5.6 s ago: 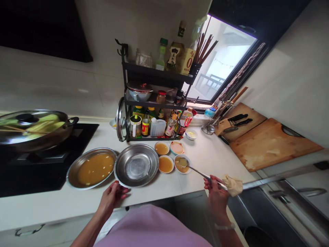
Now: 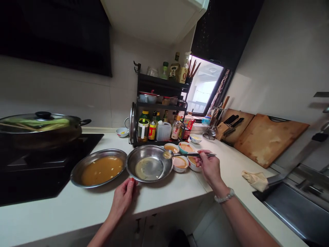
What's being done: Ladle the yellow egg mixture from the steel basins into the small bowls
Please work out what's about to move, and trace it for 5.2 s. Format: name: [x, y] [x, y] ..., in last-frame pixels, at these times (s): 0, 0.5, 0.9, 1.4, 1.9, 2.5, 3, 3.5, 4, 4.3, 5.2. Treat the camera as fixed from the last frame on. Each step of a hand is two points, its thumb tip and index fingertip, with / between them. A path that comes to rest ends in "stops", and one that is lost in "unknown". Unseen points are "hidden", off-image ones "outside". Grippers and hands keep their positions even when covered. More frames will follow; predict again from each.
long-handled steel ladle: [187, 154] [200, 157] [209, 165] [215, 162] [188, 157] [207, 161] [215, 165] [203, 158] [182, 163] [204, 160] [215, 163]
left hand: [135, 178]/[137, 187] [135, 180]/[136, 185] [136, 180]/[135, 181] stops
right hand: [199, 150]/[199, 151] [208, 165]/[204, 162] [218, 165]/[217, 165] [227, 159]/[228, 160] [198, 153]/[198, 154] [214, 164]/[212, 162] [224, 162]/[225, 163] [215, 154]/[216, 155] [191, 170]/[187, 167] [212, 163]/[209, 160] [226, 159]/[229, 160]

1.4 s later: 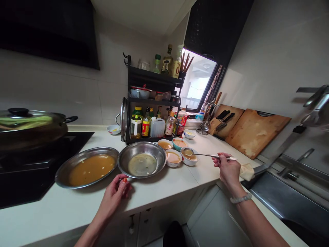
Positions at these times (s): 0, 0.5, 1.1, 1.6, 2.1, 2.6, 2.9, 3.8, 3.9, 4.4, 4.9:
long-handled steel ladle: [207, 156] [180, 152] [199, 155] [207, 159] [196, 152] [174, 158] [197, 154] [207, 156] [206, 155] [176, 155] [200, 157]
right hand: [218, 152]/[219, 153] [191, 148]/[191, 149] [206, 158]/[204, 156] [216, 155]/[216, 157] [207, 148]/[208, 149] [183, 164]/[179, 161] [204, 156]/[201, 154] [217, 153]/[219, 153] [215, 151]/[217, 152] [185, 155]/[184, 155] [206, 157]/[205, 156]

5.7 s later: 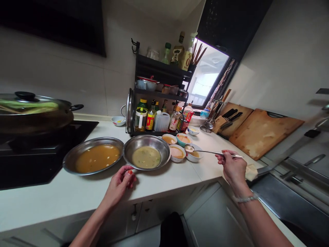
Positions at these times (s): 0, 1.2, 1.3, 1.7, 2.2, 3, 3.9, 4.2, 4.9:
long-handled steel ladle: [211, 152] [206, 156] [207, 157] [212, 154] [191, 149] [207, 158] [198, 149] [180, 152] [208, 158]
right hand: [222, 149]/[223, 150] [214, 156]/[212, 155] [216, 155]/[214, 155] [223, 151]/[225, 153] [202, 146]/[202, 147] [215, 157]/[213, 157] [210, 146]/[211, 147] [189, 154]/[187, 153] [216, 155]/[215, 156]

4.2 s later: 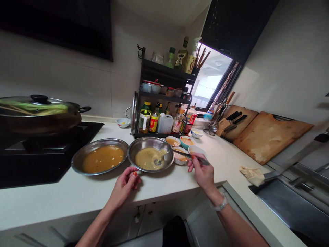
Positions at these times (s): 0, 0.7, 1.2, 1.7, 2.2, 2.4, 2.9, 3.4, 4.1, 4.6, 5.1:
long-handled steel ladle: [185, 154] [213, 161] [217, 157] [189, 152] [210, 156] [210, 160] [217, 159] [205, 153] [208, 155] [214, 161] [219, 160]
right hand: [194, 157]/[191, 155] [221, 159]/[220, 160] [228, 154]/[229, 155] [200, 151]/[199, 151] [217, 156]/[214, 155] [218, 159]/[216, 158] [227, 156]/[228, 158] [218, 149]/[218, 151] [216, 158]/[213, 156] [223, 159]/[222, 160] [229, 157]/[230, 158]

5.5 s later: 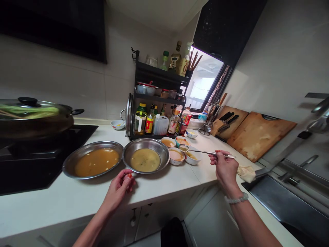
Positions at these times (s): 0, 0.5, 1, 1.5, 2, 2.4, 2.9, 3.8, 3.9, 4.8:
long-handled steel ladle: [205, 152] [179, 154] [206, 158] [209, 158] [207, 153] [181, 153] [205, 155] [211, 157] [210, 155] [201, 154]
right hand: [215, 149]/[216, 150] [189, 159]/[186, 156] [212, 157]/[210, 157] [218, 155]/[219, 157] [217, 151]/[218, 151] [192, 153]/[190, 152] [212, 156]/[210, 155] [220, 154]/[222, 155] [220, 153]/[222, 154] [208, 156]/[206, 154]

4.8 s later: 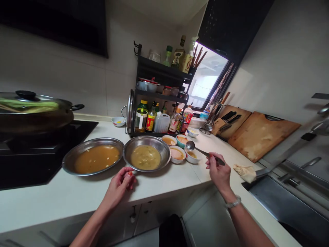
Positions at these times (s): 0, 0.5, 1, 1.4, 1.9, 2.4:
long-handled steel ladle: [204, 153] [209, 160] [211, 155] [191, 151] [199, 151] [208, 159]
left hand: [133, 171]/[134, 171] [133, 172]/[134, 171] [133, 171]/[134, 171] [133, 171]/[134, 171] [134, 171]/[134, 172] [185, 177]/[184, 179]
right hand: [211, 156]/[208, 154] [217, 156]/[217, 158] [222, 153]/[224, 154] [203, 148]/[203, 149] [207, 158]/[204, 154] [216, 160]/[212, 159]

